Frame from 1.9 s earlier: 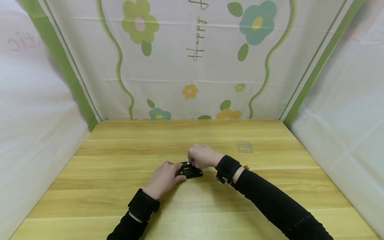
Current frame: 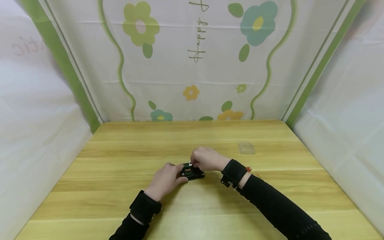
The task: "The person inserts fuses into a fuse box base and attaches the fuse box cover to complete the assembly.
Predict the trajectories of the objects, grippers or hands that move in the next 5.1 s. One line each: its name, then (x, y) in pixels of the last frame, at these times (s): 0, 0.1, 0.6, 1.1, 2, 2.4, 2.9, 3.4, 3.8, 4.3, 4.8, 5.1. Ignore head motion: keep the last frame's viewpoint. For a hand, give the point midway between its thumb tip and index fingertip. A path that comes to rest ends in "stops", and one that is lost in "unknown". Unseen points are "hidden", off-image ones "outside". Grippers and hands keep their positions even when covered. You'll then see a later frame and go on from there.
right hand: (193, 166) (193, 167) (197, 165) (203, 164) (214, 166) (219, 165) (226, 166) (238, 164) (246, 166) stops

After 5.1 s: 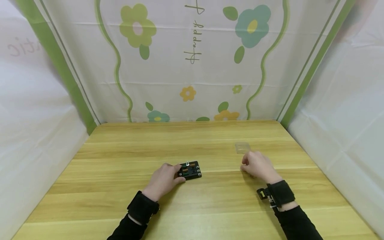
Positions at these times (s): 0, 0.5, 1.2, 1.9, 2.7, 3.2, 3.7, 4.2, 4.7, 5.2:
red blade fuse: hidden hidden hidden hidden hidden (244, 159) (243, 159) (241, 159) (239, 160) (236, 159)
right hand: (243, 167) (243, 169) (244, 172) (249, 173) (250, 169) (245, 161) (244, 162) (242, 161) (239, 161) (237, 160)

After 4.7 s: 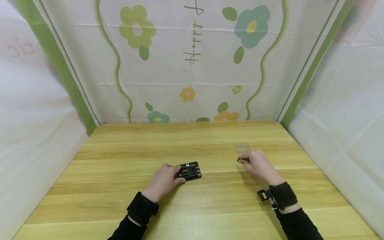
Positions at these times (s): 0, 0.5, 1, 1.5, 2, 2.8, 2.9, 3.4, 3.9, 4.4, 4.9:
red blade fuse: (239, 160) (236, 160) (233, 160) (227, 161) (218, 160) (211, 159) (211, 159) (206, 158) (201, 159) (197, 160) (194, 163)
right hand: (239, 161) (237, 160) (233, 161) (227, 161) (218, 161) (211, 161) (210, 161) (205, 160) (201, 160) (197, 162) (194, 164)

